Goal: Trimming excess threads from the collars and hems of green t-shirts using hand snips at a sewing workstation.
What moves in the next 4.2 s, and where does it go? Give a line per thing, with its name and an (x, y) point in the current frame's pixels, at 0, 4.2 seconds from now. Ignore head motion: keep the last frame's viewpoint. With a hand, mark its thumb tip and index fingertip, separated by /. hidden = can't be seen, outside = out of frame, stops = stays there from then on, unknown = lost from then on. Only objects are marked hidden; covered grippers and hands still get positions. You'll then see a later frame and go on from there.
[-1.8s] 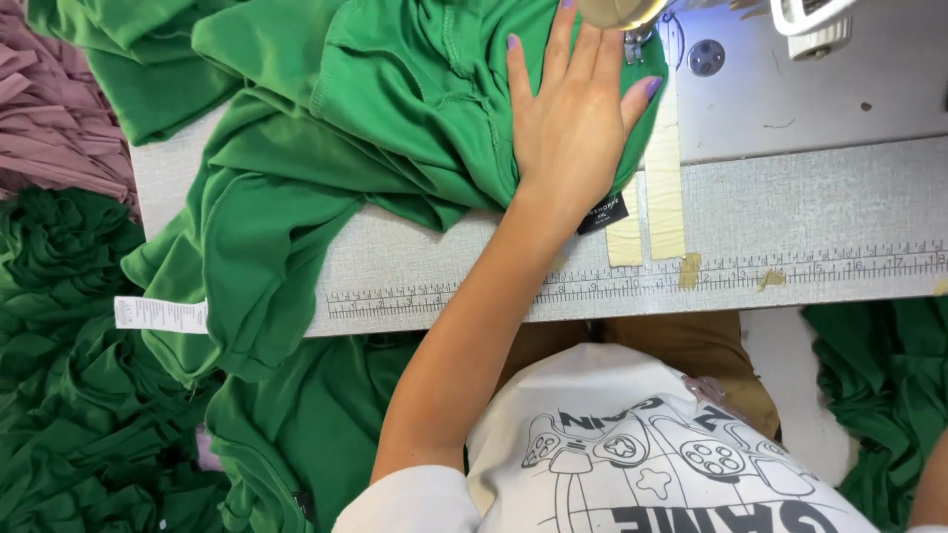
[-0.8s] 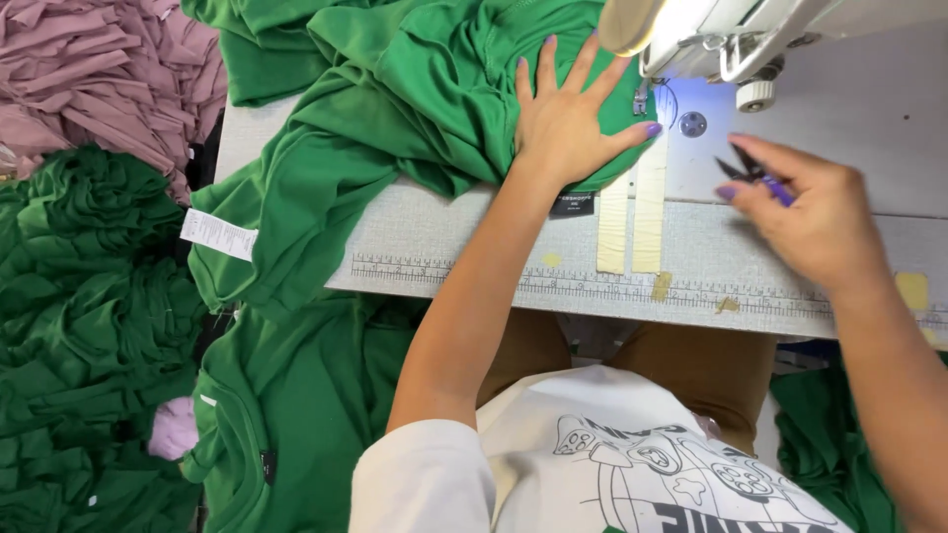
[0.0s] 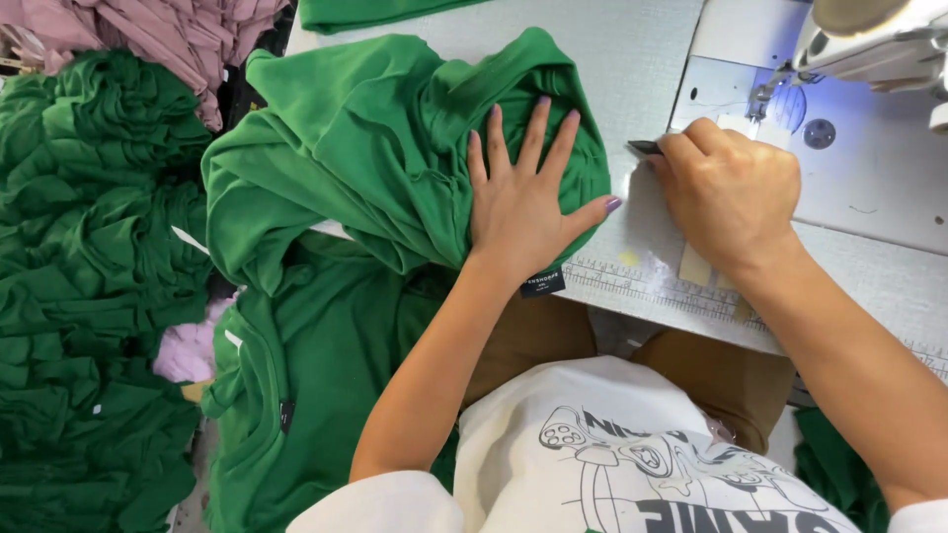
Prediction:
green t-shirt: (393, 155) (774, 383)
purple-handled thread snips: (655, 150) (759, 166)
left hand: (613, 199)/(574, 114) (588, 395)/(631, 389)

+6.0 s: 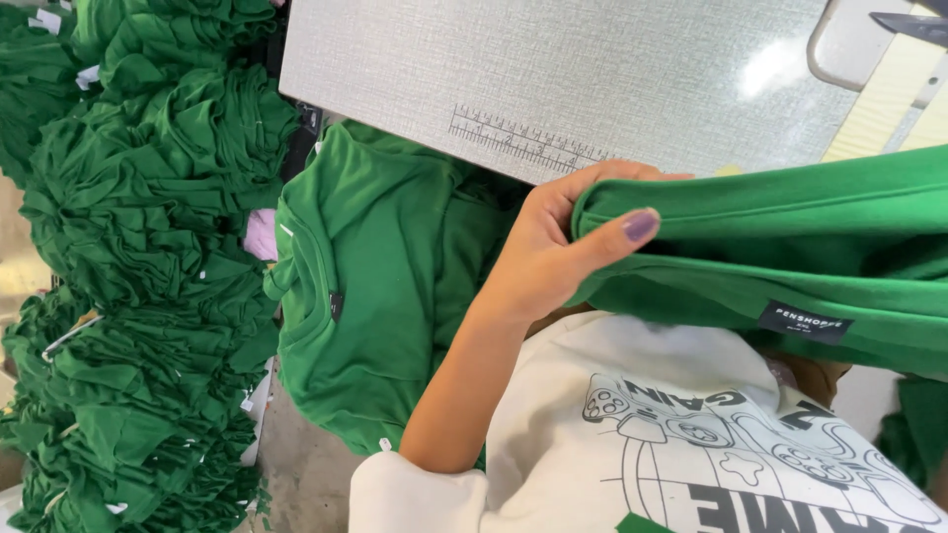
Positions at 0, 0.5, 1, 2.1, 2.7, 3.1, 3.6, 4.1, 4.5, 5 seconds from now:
green t-shirt: (770, 259) (831, 241) (828, 230) (763, 198) (773, 198) (761, 211) (772, 209) (765, 213) (760, 227) (759, 213)
purple-handled thread snips: (921, 22) (921, 22) (921, 22) (928, 177) (921, 185) (928, 189) outside outside outside (939, 166)
left hand: (651, 215)/(649, 214) (659, 176)/(687, 181) (683, 189)/(688, 172) (702, 130)/(709, 129) (726, 148)/(705, 142) (712, 132)/(699, 132) (691, 130)/(669, 137) (717, 151)/(661, 176) (703, 149)/(726, 183) (683, 130)/(729, 146)

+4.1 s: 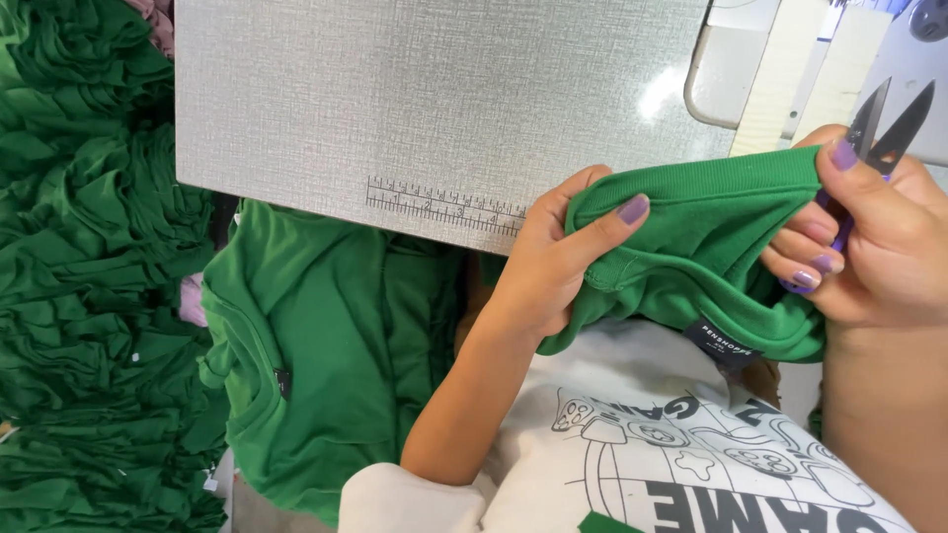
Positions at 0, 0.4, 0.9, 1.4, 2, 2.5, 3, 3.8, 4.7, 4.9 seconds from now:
green t-shirt: (696, 252) (694, 262) (691, 249) (653, 244) (634, 250) (633, 256) (644, 266) (635, 277) (647, 275) (677, 267)
purple-handled thread snips: (865, 166) (857, 178) (829, 208) (704, 286) (685, 282) (684, 282) (691, 276) (678, 283) (701, 269) (754, 241)
left hand: (641, 203)/(593, 229) (628, 197)/(655, 224) (606, 175)/(652, 182) (593, 174)/(639, 186) (585, 179)/(612, 211) (583, 187)/(595, 230) (633, 196)/(617, 210) (631, 209)/(612, 232) (645, 198)/(644, 236) (669, 167)/(675, 218)
right hand: (831, 147)/(807, 180) (830, 152)/(816, 190) (880, 162)/(827, 131) (761, 222)/(676, 246) (744, 210)/(662, 253) (739, 210)/(662, 250) (740, 206)/(668, 243) (723, 216)/(654, 245) (760, 202)/(679, 230) (808, 173)/(712, 203)

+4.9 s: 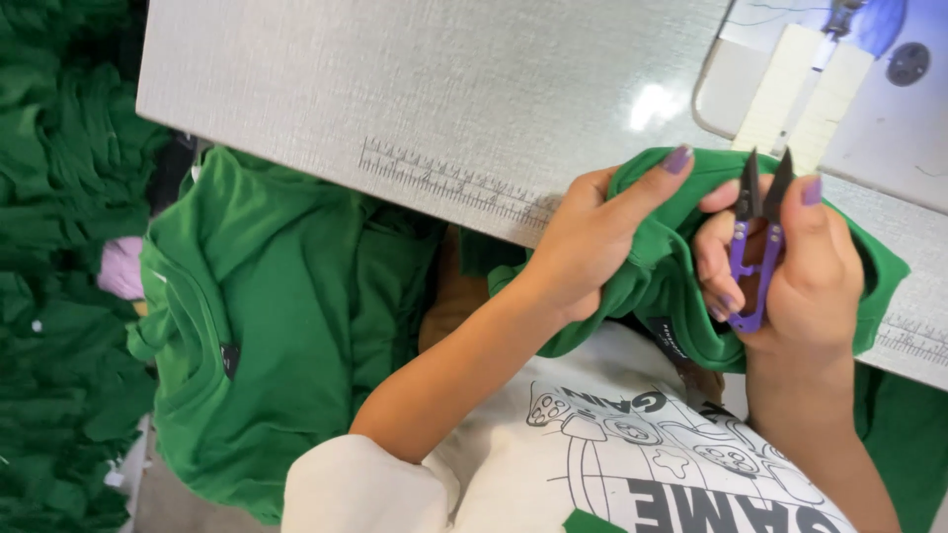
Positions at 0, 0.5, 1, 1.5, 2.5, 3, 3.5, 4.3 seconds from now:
green t-shirt: (674, 259) (668, 280) (665, 285) (683, 282) (679, 288) (689, 293) (678, 287) (779, 187)
purple-handled thread snips: (758, 234) (749, 240) (744, 240) (757, 240) (748, 244) (751, 242) (760, 242) outside
left hand: (685, 157)/(679, 210) outside unknown
right hand: (806, 179)/(708, 203) (795, 186)/(702, 193) (791, 182)/(698, 194) (802, 186)/(705, 196) (789, 188)/(695, 195) (794, 188)/(701, 193) (804, 193)/(707, 192) (891, 102)/(880, 177)

